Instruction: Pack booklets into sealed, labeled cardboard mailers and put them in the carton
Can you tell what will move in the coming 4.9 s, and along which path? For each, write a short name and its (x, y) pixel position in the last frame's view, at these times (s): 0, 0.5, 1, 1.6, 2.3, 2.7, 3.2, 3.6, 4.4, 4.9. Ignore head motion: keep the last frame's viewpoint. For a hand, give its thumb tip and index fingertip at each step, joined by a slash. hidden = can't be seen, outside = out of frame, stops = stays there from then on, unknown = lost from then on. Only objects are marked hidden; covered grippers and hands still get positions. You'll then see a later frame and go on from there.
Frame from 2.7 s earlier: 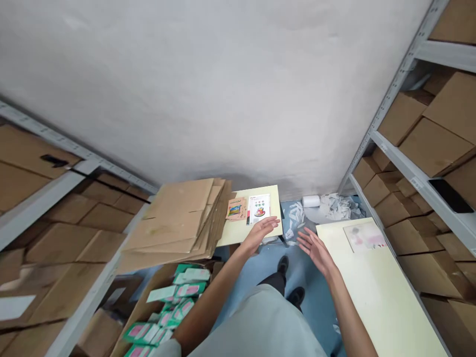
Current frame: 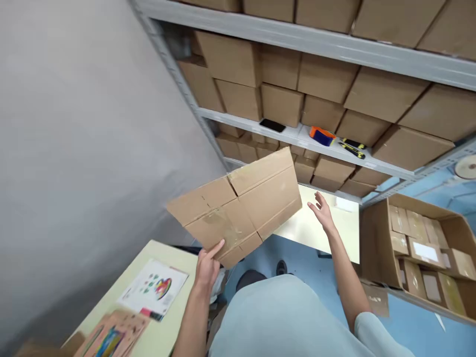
brown cardboard mailer box: (238, 208) (297, 193) (308, 192) (306, 197) (310, 191) (310, 189) (311, 193) stops
left hand: (224, 240)/(219, 236) (271, 184)/(268, 183) (282, 177)/(283, 177) (286, 192)/(281, 193) (287, 184)/(286, 183) (287, 186)/(288, 184) (298, 202)/(296, 195) (294, 192)/(295, 187) stops
right hand: (307, 202)/(314, 191) (337, 201)/(340, 202) (333, 205)/(336, 204) (335, 193)/(336, 195) (337, 194)/(338, 193) (337, 181)/(335, 184) (333, 183)/(330, 189) (331, 198)/(330, 200) stops

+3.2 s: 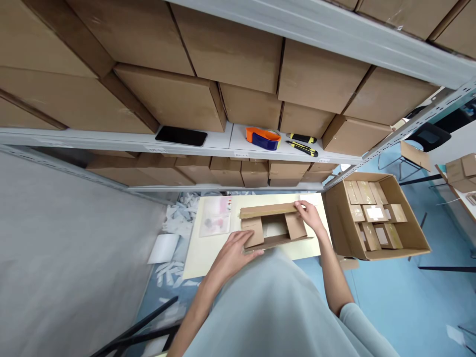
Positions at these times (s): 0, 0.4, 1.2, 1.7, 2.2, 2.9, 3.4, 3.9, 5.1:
orange and blue tape dispenser: (263, 138) (263, 138) (263, 138) (263, 138) (263, 138) (251, 138) (253, 153) (267, 203) (262, 251)
left hand: (260, 247)/(255, 232) (252, 231)/(251, 219) (255, 226)/(255, 217) (255, 224)/(255, 217) (254, 193)/(258, 187) unknown
right hand: (296, 203)/(293, 206) (298, 219)/(296, 218) (299, 220)/(295, 216) (298, 220)/(294, 216) (289, 188)/(288, 182) (258, 150)/(251, 136) (258, 161)/(256, 158) (264, 221)/(264, 215) (266, 266)/(269, 259)

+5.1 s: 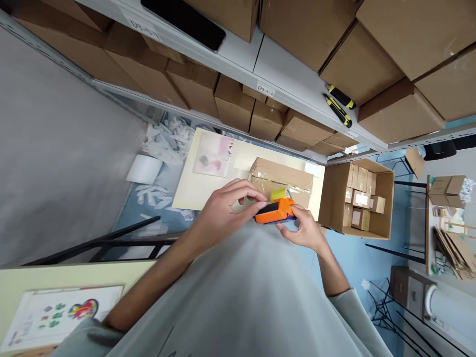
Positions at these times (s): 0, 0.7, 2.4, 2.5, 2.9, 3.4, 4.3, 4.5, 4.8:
orange and blue tape dispenser: (275, 209) (291, 212) (286, 185) (287, 186) (337, 198) (336, 197) (335, 183) (335, 180) (334, 175)
left hand: (264, 200)/(264, 203) (247, 188)/(245, 190) (262, 173)/(259, 169) unknown
right hand: (276, 224)/(278, 218) (289, 218)/(301, 222) (274, 191)/(294, 196) (277, 193)/(296, 197) (336, 202)/(342, 204) (335, 203)/(339, 201) unknown

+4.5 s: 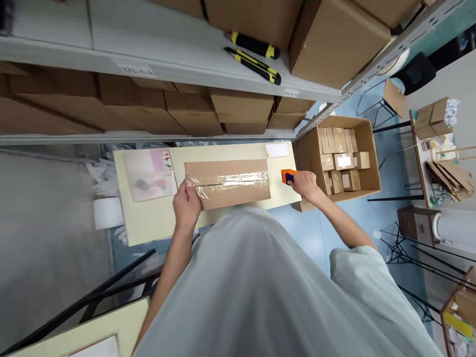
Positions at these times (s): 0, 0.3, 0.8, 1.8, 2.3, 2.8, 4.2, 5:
orange and blue tape dispenser: (286, 156) (284, 150) (169, 34) (175, 32) stops
left hand: (190, 184)/(194, 183) (202, 168)/(195, 146) (177, 88)/(159, 39) (197, 186)/(178, 176) (204, 181)/(192, 176) (188, 186)/(185, 175) (182, 184)/(185, 177) (171, 194)/(186, 191)

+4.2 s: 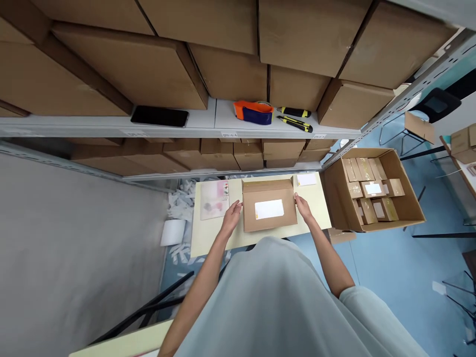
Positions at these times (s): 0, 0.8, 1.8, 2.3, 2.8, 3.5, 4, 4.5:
pink and white wrapped booklet: (214, 199) (214, 199) (214, 199) (214, 199) (213, 201) (201, 202) (257, 199) (283, 205)
brown cardboard mailer box: (269, 204) (271, 200) (278, 201) stops
left hand: (240, 203)/(240, 199) (234, 210)/(241, 209) (203, 219)/(202, 215) (200, 211)/(195, 207) (203, 206)/(203, 208) (193, 202)/(192, 207) (248, 205)/(243, 203) (275, 207)/(268, 206)
right hand: (296, 192)/(290, 199) (306, 201)/(297, 201) (248, 204)/(248, 200) (214, 214)/(214, 207) (217, 219)/(222, 210) (201, 220)/(211, 203) (273, 196)/(270, 190) (307, 200)/(293, 201)

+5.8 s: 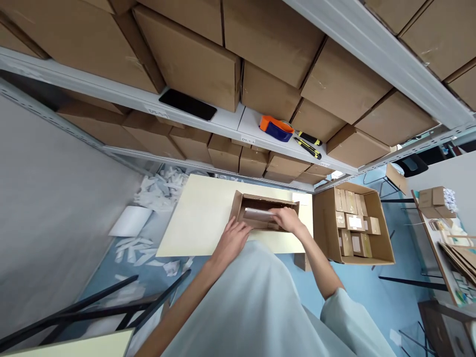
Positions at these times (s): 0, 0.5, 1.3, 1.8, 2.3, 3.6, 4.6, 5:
pink and white wrapped booklet: (258, 215) (263, 214) (269, 213) (269, 213) hidden hidden hidden hidden
left hand: (248, 233)/(255, 232) (251, 233)/(256, 230) (254, 237)/(253, 218) (256, 220)/(247, 197) (254, 215)/(250, 202) (251, 209)/(248, 205) (266, 174)/(268, 172) (267, 161)/(272, 158)

